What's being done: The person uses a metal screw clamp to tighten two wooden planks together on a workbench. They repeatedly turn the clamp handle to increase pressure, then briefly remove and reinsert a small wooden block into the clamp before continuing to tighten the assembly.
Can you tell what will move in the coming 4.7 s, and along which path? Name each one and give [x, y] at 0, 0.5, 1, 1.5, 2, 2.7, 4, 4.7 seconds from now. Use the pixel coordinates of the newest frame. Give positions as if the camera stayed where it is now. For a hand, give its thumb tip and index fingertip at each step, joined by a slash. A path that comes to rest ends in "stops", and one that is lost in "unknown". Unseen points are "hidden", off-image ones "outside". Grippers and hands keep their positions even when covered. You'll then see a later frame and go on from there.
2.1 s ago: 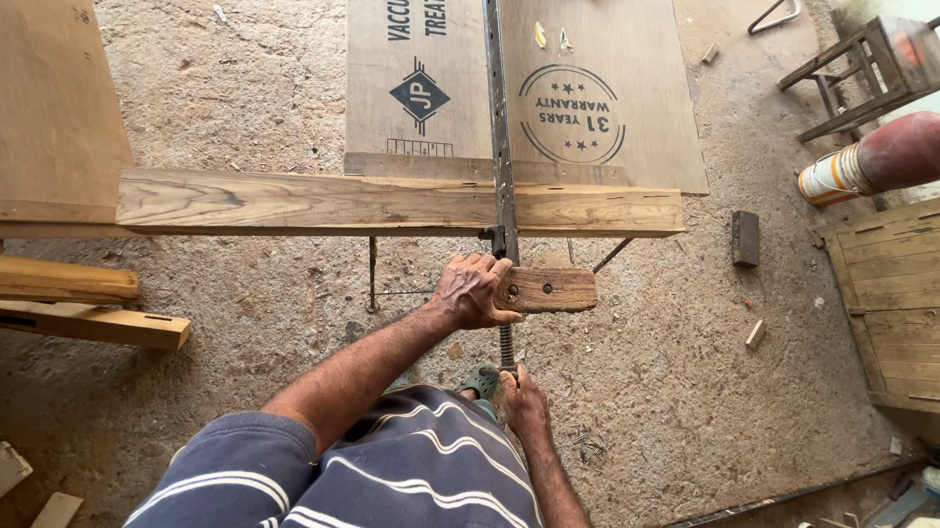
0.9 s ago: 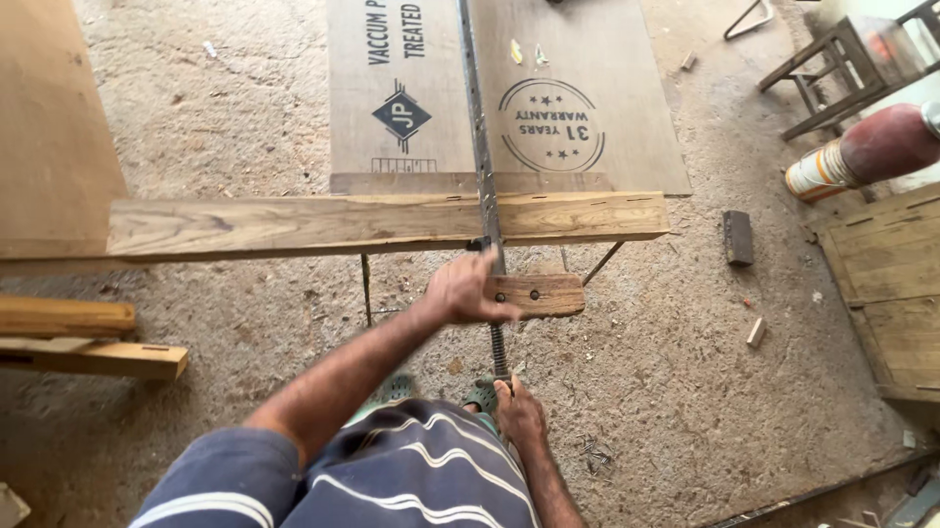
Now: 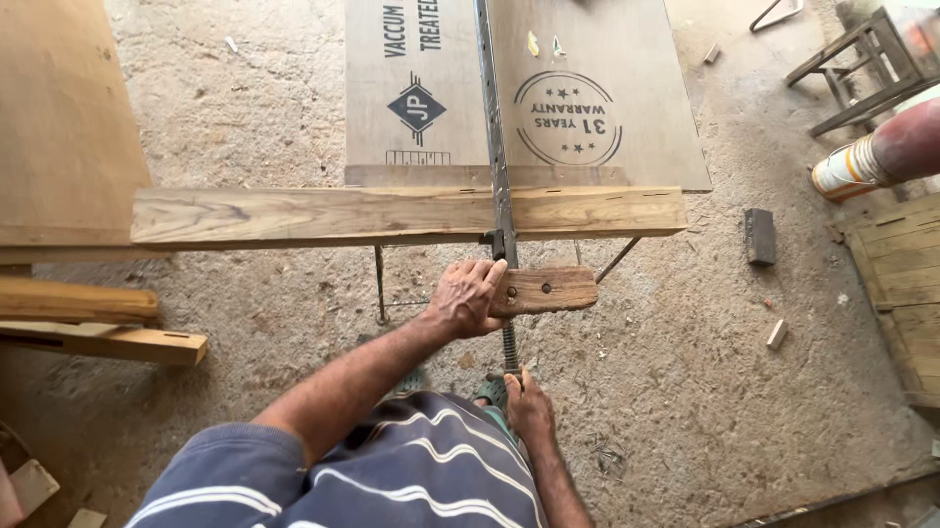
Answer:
right hand: [511, 379]/[520, 372] [513, 379]/[516, 375] [509, 388]/[517, 387] [507, 386]/[518, 383] [511, 387]/[521, 380] [509, 387]/[524, 377] [508, 383]/[518, 382] [467, 434]/[484, 430]

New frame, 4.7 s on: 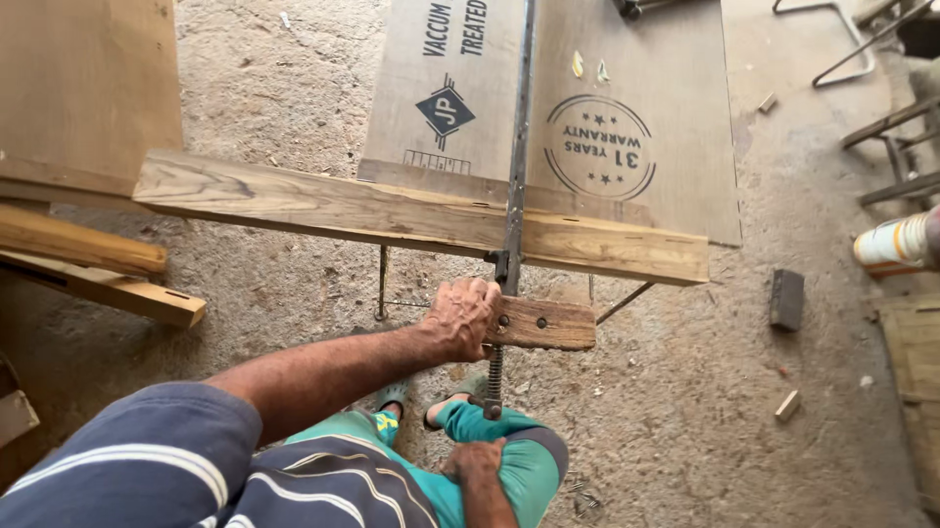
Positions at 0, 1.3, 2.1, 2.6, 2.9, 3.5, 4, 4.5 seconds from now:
long metal screw clamp with wooden block: [510, 268] [499, 265] [509, 253] [506, 258] [508, 251] [490, 235] [503, 268] [507, 268]
left hand: [491, 355]/[488, 288] [490, 346]/[522, 295] [506, 338]/[534, 286] [498, 337]/[529, 291] [499, 336]/[527, 288] [500, 327]/[532, 287] [503, 335]/[538, 289] [506, 345]/[536, 296]
right hand: [443, 450]/[462, 448] [487, 401]/[500, 406] [504, 375]/[505, 399] [462, 375]/[473, 399] [450, 383]/[461, 403] [385, 400]/[393, 404] [570, 418]/[550, 403] [441, 401]/[440, 398]

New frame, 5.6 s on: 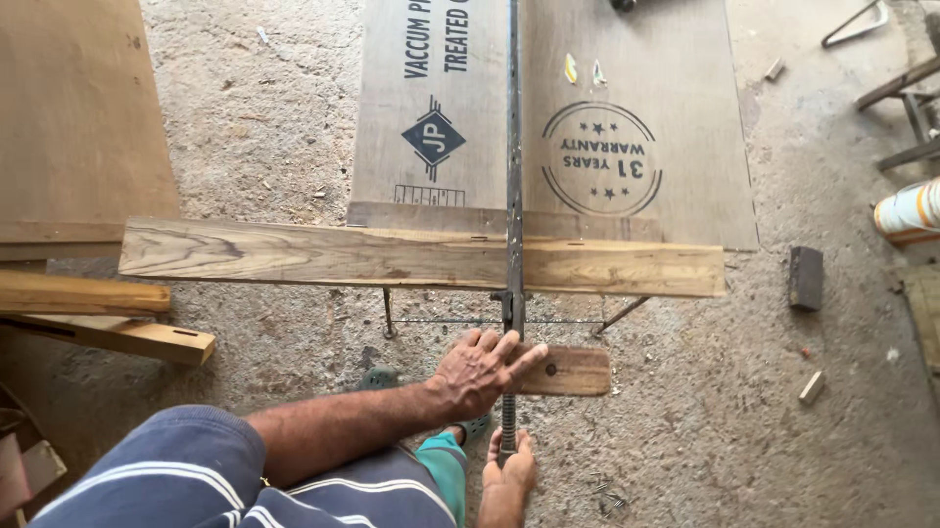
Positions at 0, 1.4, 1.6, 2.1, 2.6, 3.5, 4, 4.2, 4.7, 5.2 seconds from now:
right hand: [539, 431]/[524, 422] [483, 424]/[484, 419] [480, 421]/[474, 421] [477, 425]/[474, 418] [473, 425]/[469, 421] [531, 469]/[528, 460] [525, 421]/[501, 419] [467, 432]/[435, 428] [500, 480]/[501, 462] [547, 458]/[545, 460]

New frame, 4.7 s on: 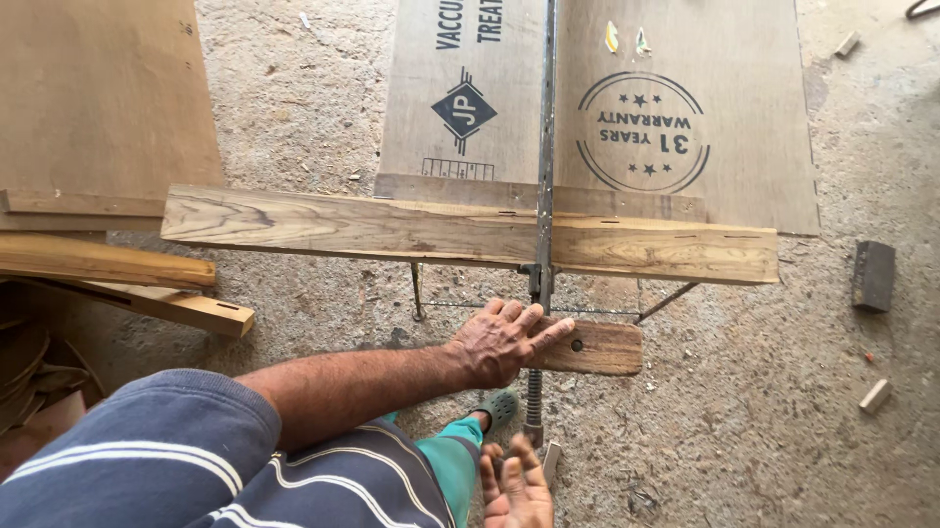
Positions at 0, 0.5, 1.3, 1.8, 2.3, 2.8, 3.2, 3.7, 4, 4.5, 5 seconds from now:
long metal screw clamp with wooden block: [542, 279] [543, 275] [519, 277] [509, 281] [519, 272] [529, 276] [531, 281] [516, 293] [497, 291] [479, 275] [518, 269]
left hand: [526, 351]/[570, 318] [522, 351]/[568, 320] [498, 360]/[545, 319] [498, 364]/[546, 324] [460, 427]/[448, 361] [462, 452]/[475, 432] [470, 468]/[472, 448] [495, 468]/[508, 473] [555, 462]/[561, 465] [618, 462]/[612, 461] [651, 404]/[645, 362]
right hand: [516, 460]/[520, 443] [567, 444]/[566, 447] [561, 388]/[576, 415] [551, 378]/[541, 398] [560, 384]/[522, 392] [537, 392]/[509, 389] [495, 391]/[503, 414] [480, 424]/[495, 433] [455, 428]/[474, 429] [496, 392]/[496, 397] [618, 402]/[595, 401]

